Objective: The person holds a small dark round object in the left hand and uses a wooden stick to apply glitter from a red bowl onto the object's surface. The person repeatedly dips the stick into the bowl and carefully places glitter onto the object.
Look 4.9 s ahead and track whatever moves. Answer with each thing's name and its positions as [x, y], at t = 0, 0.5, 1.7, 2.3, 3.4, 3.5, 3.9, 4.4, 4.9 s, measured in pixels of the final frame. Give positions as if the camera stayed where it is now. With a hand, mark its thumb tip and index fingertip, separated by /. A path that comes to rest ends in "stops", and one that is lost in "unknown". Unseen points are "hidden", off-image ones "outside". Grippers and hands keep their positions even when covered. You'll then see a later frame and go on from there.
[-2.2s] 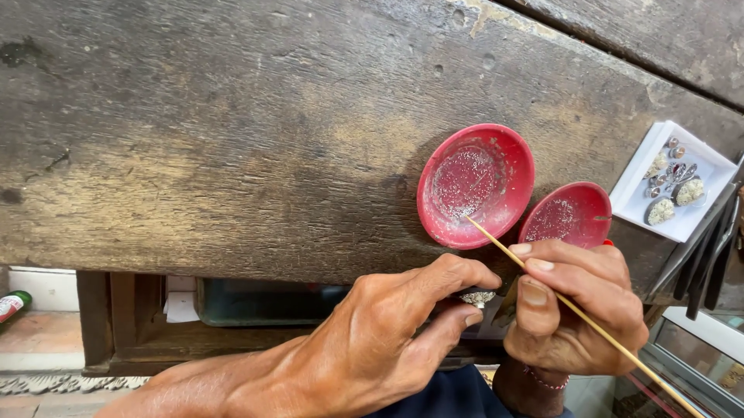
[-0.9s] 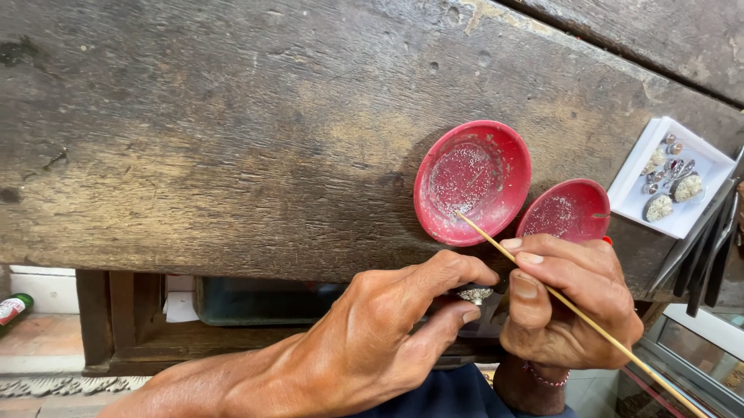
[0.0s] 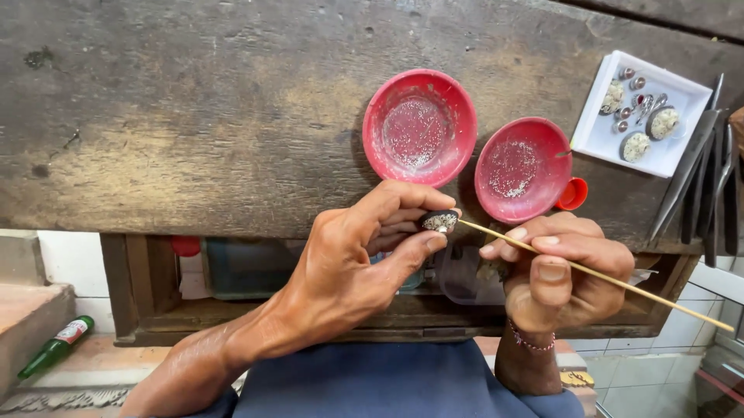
small dark oval ornament with silver decoration: [439, 221] [440, 221] [439, 221] [440, 222] [454, 237] [454, 237] [455, 237] [462, 229] [459, 230]
thin wooden stick: [595, 274] [600, 270] [595, 267] [595, 269] [590, 264] [588, 265] [599, 279] [714, 292] [694, 285]
left hand: [442, 242]/[448, 206] [442, 242]/[449, 207] [441, 244]/[448, 206] [443, 245]/[446, 208] [456, 262]/[467, 222] [455, 261]/[466, 221] [456, 258]/[470, 222] [458, 250]/[464, 214] [455, 252]/[461, 216]
right hand: [551, 253]/[547, 245] [549, 249]/[544, 241] [544, 248]/[542, 244] [543, 249]/[536, 243] [548, 246]/[551, 239] [546, 247]/[553, 241] [558, 261]/[559, 252] [666, 242]/[648, 236] [646, 229]/[634, 227]

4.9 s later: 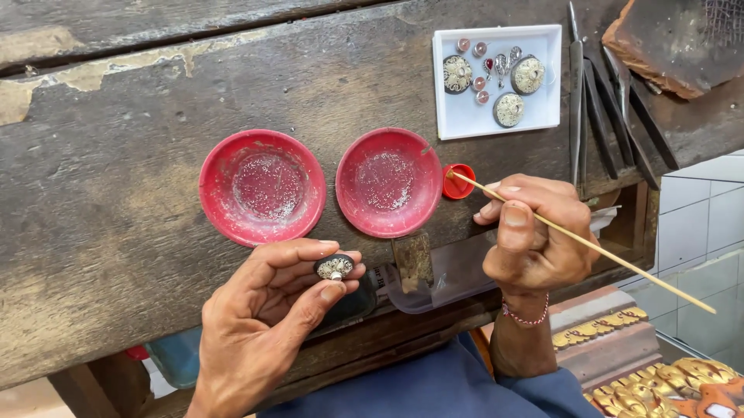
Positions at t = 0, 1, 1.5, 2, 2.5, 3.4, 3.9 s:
small dark oval ornament with silver decoration: [335, 267] [336, 268] [336, 268] [336, 269] [335, 267] [317, 277] [319, 278]
thin wooden stick: [584, 243] [580, 244] [582, 240] [594, 232] [583, 237] [467, 289] [470, 286]
right hand: [521, 200]/[515, 198] [518, 202]/[513, 198] [516, 199]/[514, 195] [527, 198]/[523, 197] [538, 213]/[529, 206] [423, 281]/[427, 266] [426, 274]/[422, 264]

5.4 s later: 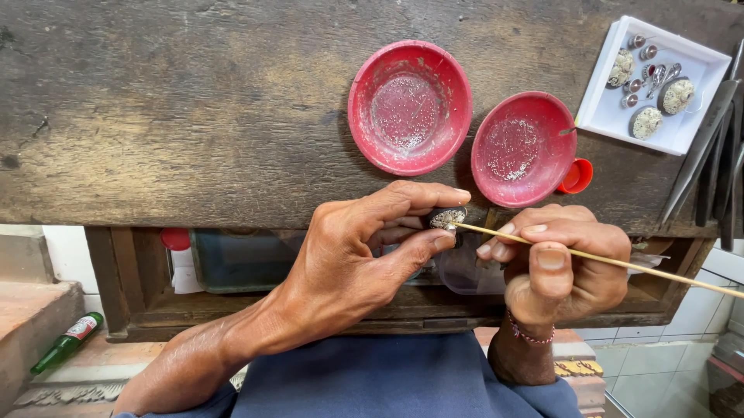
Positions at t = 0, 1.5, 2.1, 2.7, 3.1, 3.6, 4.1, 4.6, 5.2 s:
thin wooden stick: [601, 259] [601, 268] [602, 273] [604, 286] [647, 258] [636, 249] stops
right hand: [551, 241]/[542, 233] [547, 241]/[522, 243] [547, 241]/[515, 250] [540, 253]/[533, 247] [607, 220]/[598, 219] [585, 210]/[584, 213] stops

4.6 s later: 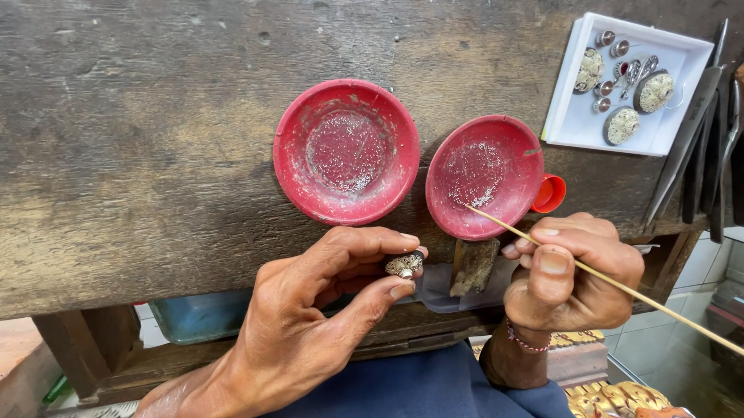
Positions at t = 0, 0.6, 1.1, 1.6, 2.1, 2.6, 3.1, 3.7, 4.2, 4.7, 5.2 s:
small dark oval ornament with silver decoration: [403, 265] [403, 265] [399, 273] stops
thin wooden stick: [608, 280] [610, 280] [602, 294] [575, 314] [571, 320] [565, 316] [568, 315] [568, 310] stops
left hand: [406, 292]/[408, 245] [404, 292]/[409, 246] [404, 296]/[405, 251] stops
right hand: [556, 244]/[555, 241] [553, 242]/[554, 241] [569, 281]/[560, 270] [540, 295]/[528, 283] [519, 298]/[514, 283] [510, 294]/[506, 280] [519, 293]/[513, 280] stops

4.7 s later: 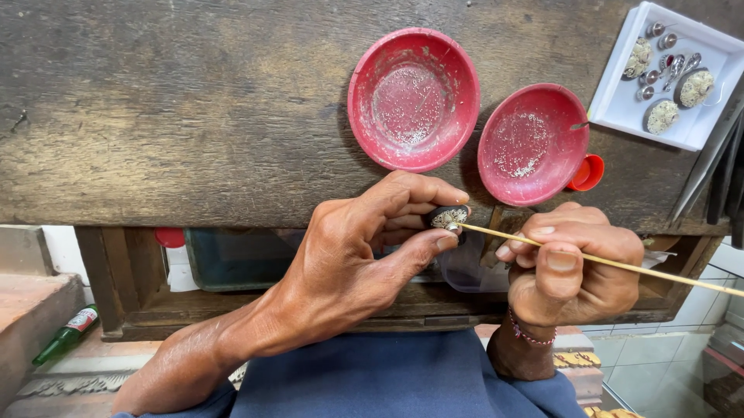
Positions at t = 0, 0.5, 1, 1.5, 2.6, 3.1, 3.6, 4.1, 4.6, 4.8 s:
thin wooden stick: [608, 260] [607, 260] [608, 260] [607, 261] [655, 242] [652, 240] [656, 242] [619, 286] [616, 283] [615, 281]
right hand: [561, 240]/[554, 239] [563, 238]/[553, 237] [564, 239]/[556, 235] [565, 241]/[557, 237] [607, 204]/[597, 205] [603, 203]/[593, 204] [613, 210]/[603, 208] [568, 258]/[557, 248] [560, 254]/[549, 243] [559, 251]/[547, 240]

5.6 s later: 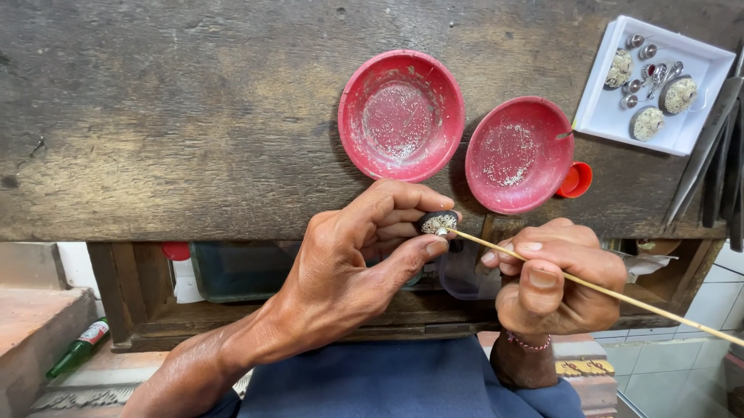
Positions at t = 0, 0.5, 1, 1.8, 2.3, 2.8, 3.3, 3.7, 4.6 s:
small dark oval ornament with silver decoration: [438, 223] [440, 224] [447, 228] [469, 238] [470, 236] [461, 229] [466, 233] [462, 244] [458, 240]
thin wooden stick: [598, 287] [607, 296] [614, 330] [631, 320] [623, 324] [633, 330] [621, 303] [617, 302] outside
left hand: [439, 245]/[445, 208] [441, 250]/[445, 208] [450, 260]/[447, 211] [449, 236]/[464, 210] [450, 231]/[470, 208] [442, 228]/[460, 204] [448, 250]/[456, 210] [446, 264]/[458, 222] [460, 273]/[459, 223]
right hand: [543, 259]/[536, 250] [555, 269]/[544, 257] [581, 280]/[590, 267] [619, 289]/[635, 269] [613, 304]/[615, 275] [623, 345]/[647, 284] [607, 283]/[642, 248] [621, 290]/[637, 237] [689, 228]/[689, 210]

